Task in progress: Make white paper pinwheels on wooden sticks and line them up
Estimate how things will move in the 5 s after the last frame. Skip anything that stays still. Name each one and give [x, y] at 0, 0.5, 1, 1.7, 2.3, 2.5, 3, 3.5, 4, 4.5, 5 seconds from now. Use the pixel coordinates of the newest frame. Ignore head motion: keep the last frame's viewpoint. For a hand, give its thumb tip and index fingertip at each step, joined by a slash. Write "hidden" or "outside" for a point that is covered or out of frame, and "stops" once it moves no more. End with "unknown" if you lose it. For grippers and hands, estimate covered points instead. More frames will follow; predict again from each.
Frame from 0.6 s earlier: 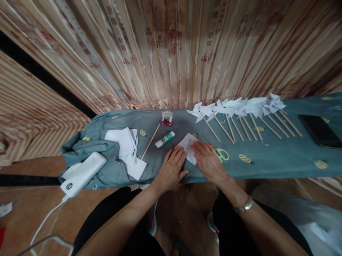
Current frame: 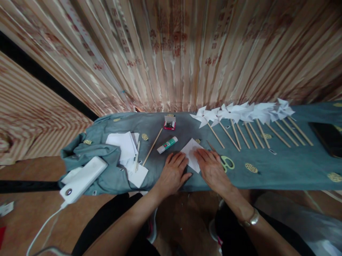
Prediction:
green and white glue stick: [168, 144] [169, 144] [175, 142] [208, 145] [213, 144] [212, 143] [207, 145] [206, 146] [203, 145] [200, 146] [202, 149]
white glue stick cap: [161, 149] hidden hidden [173, 153] [167, 152] stops
left hand: [191, 175]/[189, 161] [168, 151]/[167, 141] [172, 149]/[172, 143] [179, 156]/[179, 150] [193, 165]/[195, 155] [199, 172]/[199, 157] stops
right hand: [201, 162]/[194, 153] [199, 157]/[194, 153] [199, 154]/[195, 148] [206, 145]/[202, 146] [205, 146]/[207, 144] [203, 146]/[206, 143] [199, 149]/[202, 148] [198, 150]/[200, 148] [196, 150]/[199, 150] [194, 152]/[196, 150] [195, 154]/[196, 150]

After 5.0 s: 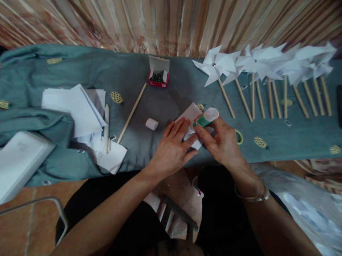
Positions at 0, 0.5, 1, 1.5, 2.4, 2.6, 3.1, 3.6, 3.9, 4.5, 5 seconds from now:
green and white glue stick: [206, 119] [210, 119] [211, 116] [208, 113] [203, 116] [203, 118] [208, 114] [226, 105] [229, 106] [201, 125] [196, 130]
white glue stick cap: [152, 124] [152, 124] [152, 124] [152, 124] [152, 124] [152, 124] [152, 124] [152, 124] [156, 125] [164, 128] [167, 131]
right hand: [197, 127]/[197, 121] [199, 128]/[200, 122] [200, 125]/[202, 118] [199, 123]/[200, 118] [195, 126]/[197, 120] [196, 126]/[198, 121] [198, 125]/[201, 120] [220, 106]/[214, 106] [231, 103]/[220, 108] [203, 128]/[205, 121] [198, 135]/[199, 128]

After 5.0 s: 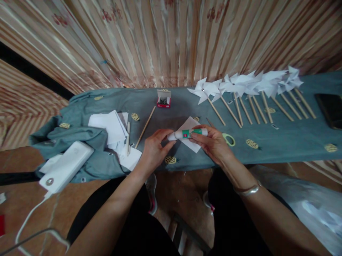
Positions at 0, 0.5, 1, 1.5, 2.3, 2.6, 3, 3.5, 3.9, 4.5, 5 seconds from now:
white paper square (pinwheel blades): [191, 139] [191, 139] [191, 139] [191, 139] [194, 129] [195, 136] stops
green and white glue stick: [191, 133] [190, 135] [184, 136] [165, 128] [162, 129] stops
white glue stick cap: [172, 136] [175, 138] [172, 140] [164, 137] [153, 133] stops
left hand: [174, 141]/[175, 133] [177, 142]/[178, 134] [178, 143]/[178, 136] [169, 140]/[169, 127] [191, 146]/[193, 144] [192, 154]/[195, 152] [192, 154]/[196, 149] [192, 153]/[197, 150] [192, 153]/[197, 150] [192, 153]/[198, 150] [191, 153]/[195, 149]
right hand: [192, 135]/[194, 131] [191, 136]/[193, 133] [190, 134]/[189, 134] [205, 145]/[198, 140] [198, 153]/[196, 139] [200, 151]/[197, 152] [197, 148]/[196, 150] [198, 148]/[196, 149] [199, 149]/[198, 150] [201, 149]/[192, 144] [201, 148]/[193, 144]

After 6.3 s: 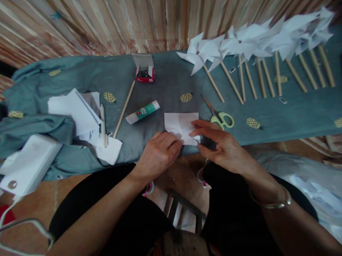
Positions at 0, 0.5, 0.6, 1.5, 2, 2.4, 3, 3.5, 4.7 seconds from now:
left hand: [180, 147]/[181, 145] [179, 150]/[181, 148] [180, 151]/[182, 148] [184, 153]/[188, 149] [183, 152]/[187, 147] stops
right hand: [201, 145]/[190, 137] [195, 143]/[192, 143] [194, 142]/[191, 143] [190, 139]/[190, 140] [189, 140]/[191, 141] [188, 140]/[189, 141] [189, 140]/[182, 138] [192, 143]/[179, 140] [200, 139]/[187, 128]

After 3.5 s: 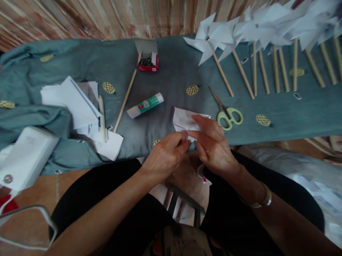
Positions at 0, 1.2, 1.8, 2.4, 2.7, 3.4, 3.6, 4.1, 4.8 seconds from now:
left hand: [189, 148]/[189, 146] [188, 149]/[190, 143] [178, 146]/[179, 144] [184, 153]/[194, 144] [184, 153]/[194, 146] [186, 149]/[191, 143] stops
right hand: [197, 140]/[184, 136] [207, 136]/[193, 123] [204, 146]/[195, 137] [196, 142]/[195, 144] [193, 138]/[193, 140] [192, 136]/[193, 137] [192, 136]/[192, 137] [192, 135]/[192, 138] [195, 136]/[186, 135]

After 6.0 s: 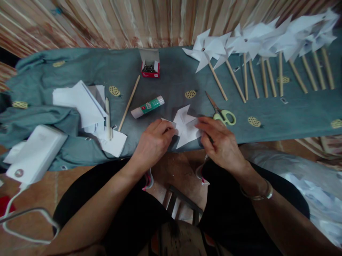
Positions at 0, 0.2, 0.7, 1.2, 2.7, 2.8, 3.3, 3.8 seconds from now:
left hand: [175, 136]/[178, 134] [178, 139]/[182, 134] [181, 145]/[183, 143] [177, 145]/[179, 143] [180, 149]/[183, 143] [180, 149]/[183, 143] [179, 147]/[183, 141] [179, 146]/[183, 141]
right hand: [204, 134]/[193, 128] [202, 136]/[193, 131] [200, 144]/[194, 132] [199, 145]/[195, 143] [184, 134]/[182, 134] stops

